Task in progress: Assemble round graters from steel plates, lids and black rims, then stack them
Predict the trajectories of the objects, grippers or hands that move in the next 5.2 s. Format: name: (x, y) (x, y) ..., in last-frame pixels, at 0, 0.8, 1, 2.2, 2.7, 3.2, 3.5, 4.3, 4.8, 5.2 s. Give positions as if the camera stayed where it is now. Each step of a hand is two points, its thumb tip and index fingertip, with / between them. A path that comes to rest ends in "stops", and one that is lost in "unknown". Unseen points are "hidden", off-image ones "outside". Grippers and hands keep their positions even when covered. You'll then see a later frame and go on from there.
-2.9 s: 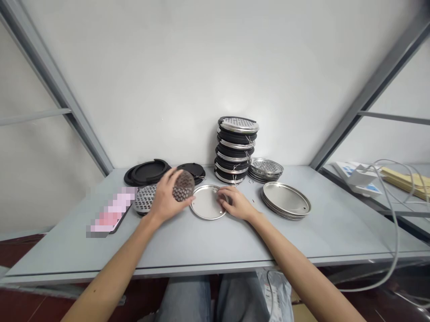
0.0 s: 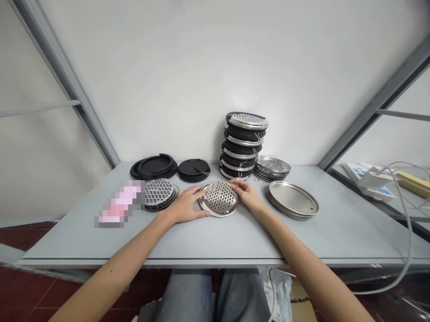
flat perforated steel disc: (219, 197) (217, 195) (218, 197) (217, 196) (221, 204) stops
left hand: (209, 215)/(208, 190) (210, 213)/(207, 192) (210, 213)/(207, 192) (210, 212)/(207, 191) (210, 207)/(205, 206) (217, 228)/(217, 188) stops
right hand: (231, 185)/(227, 182) (230, 189)/(223, 182) (231, 192)/(223, 184) (233, 199)/(223, 187) (230, 195)/(222, 190) (225, 191)/(221, 190) (224, 189)/(220, 191) (223, 191)/(218, 189) (222, 192)/(217, 189) (221, 194)/(216, 191)

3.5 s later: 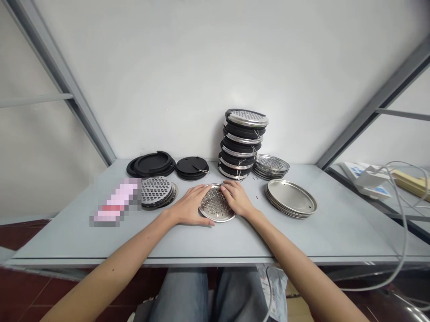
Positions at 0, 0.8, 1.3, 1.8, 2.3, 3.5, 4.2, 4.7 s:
right hand: (223, 188)/(219, 190) (221, 190)/(216, 188) (220, 191)/(215, 188) (219, 193)/(214, 190) (219, 195)/(214, 191) (217, 200)/(214, 191) (221, 198)/(215, 192) (229, 188)/(224, 178)

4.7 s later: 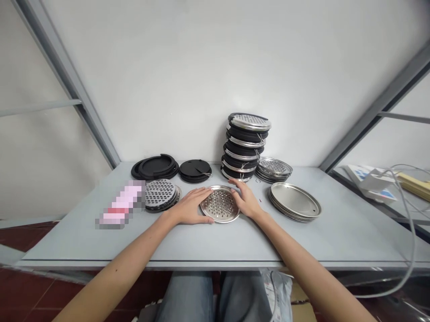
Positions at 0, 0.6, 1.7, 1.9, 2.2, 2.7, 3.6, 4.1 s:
perforated steel lid: (275, 165) (275, 165) (275, 165) (272, 165) (272, 164) (294, 159) (218, 183) (217, 189)
left hand: (213, 225)/(215, 190) (213, 220)/(212, 187) (210, 215)/(210, 188) (210, 215)/(209, 188) (210, 215)/(210, 188) (210, 215)/(210, 188) (210, 209)/(197, 171) (210, 211)/(203, 180)
right hand: (232, 190)/(227, 181) (225, 196)/(223, 183) (272, 168)/(271, 164) (269, 172)/(268, 171) (269, 169)/(269, 171) (296, 164)/(296, 164) (237, 171)/(231, 166) (229, 183)/(229, 173)

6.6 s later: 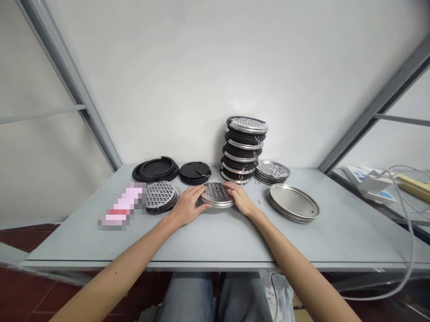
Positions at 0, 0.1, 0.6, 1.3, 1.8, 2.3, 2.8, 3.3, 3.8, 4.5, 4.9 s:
plain steel plate: (218, 199) (216, 196) (215, 190) (218, 186) (217, 190) (219, 182) (214, 187) (218, 182) (210, 193) (218, 189) (215, 193)
left hand: (211, 205)/(208, 187) (208, 200)/(207, 187) (205, 197)/(204, 187) (204, 192)/(204, 190) (202, 194)/(205, 185) (205, 192)/(205, 188) (198, 185)/(200, 194) (208, 196)/(210, 196) (194, 181)/(199, 192) (207, 196)/(210, 196) (205, 201)/(209, 189)
right hand: (229, 189)/(221, 185) (231, 186)/(222, 184) (227, 191)/(227, 183) (228, 189)/(228, 181) (225, 193)/(226, 185) (234, 183)/(230, 178) (229, 188)/(223, 186) (236, 181)/(228, 179) (226, 190)/(220, 190) (234, 182)/(227, 176) (231, 189)/(228, 175)

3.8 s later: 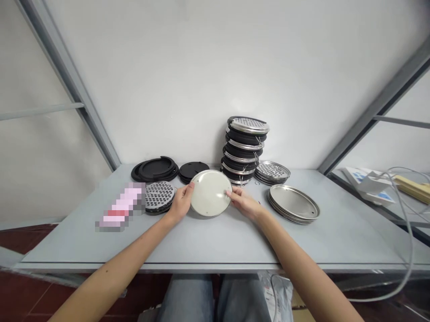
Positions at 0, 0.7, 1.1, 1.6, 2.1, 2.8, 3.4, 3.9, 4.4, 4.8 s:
plain steel plate: (210, 193) (218, 190) (215, 193) (216, 194) (218, 204) (218, 201) (216, 200) (227, 201) (232, 202) (232, 202)
perforated steel lid: hidden hidden (215, 188) (215, 189) (218, 198) (218, 194) (216, 194) (227, 197) (232, 197) (232, 197)
left hand: (194, 182)/(199, 193) (207, 197)/(210, 196) (206, 202)/(209, 189) (206, 202)/(210, 189) (207, 209)/(216, 199) (209, 208)/(213, 193) (209, 211)/(212, 194) (208, 204)/(213, 195) (172, 174)/(166, 167) (171, 173)/(167, 167)
right hand: (226, 191)/(220, 190) (234, 183)/(227, 177) (231, 190)/(228, 176) (228, 194)/(227, 182) (233, 186)/(227, 184) (220, 213)/(216, 195) (218, 216)/(212, 203) (227, 194)/(225, 197) (231, 192)/(230, 194) (232, 192)/(230, 195)

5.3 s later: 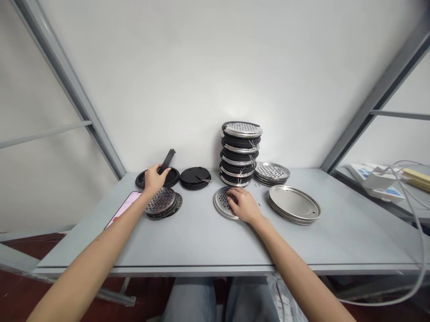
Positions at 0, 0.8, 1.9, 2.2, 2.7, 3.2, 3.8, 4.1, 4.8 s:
plain steel plate: (232, 205) (240, 206) (242, 206) (242, 205) (226, 200) (223, 203) (222, 204) stops
perforated steel lid: (232, 200) (240, 202) (242, 202) (242, 200) (226, 195) (223, 200) (222, 200) stops
round black plastic rim: (165, 165) (208, 216) (204, 204) (205, 205) (212, 211) (213, 211) (211, 211) (210, 211) (210, 206)
left hand: (169, 168)/(165, 166) (189, 215)/(199, 207) (196, 207)/(206, 203) (196, 207)/(207, 204) (198, 207)/(211, 192) (198, 206)/(211, 201) (206, 232)/(211, 202) (206, 233)/(210, 207) (208, 226)/(209, 201)
right hand: (229, 198)/(226, 194) (238, 194)/(238, 193) (228, 210)/(224, 196) (233, 210)/(224, 196) (226, 212)/(211, 206) (226, 204)/(219, 202) (235, 191)/(232, 189) (235, 193)/(233, 191) (233, 195)/(231, 192)

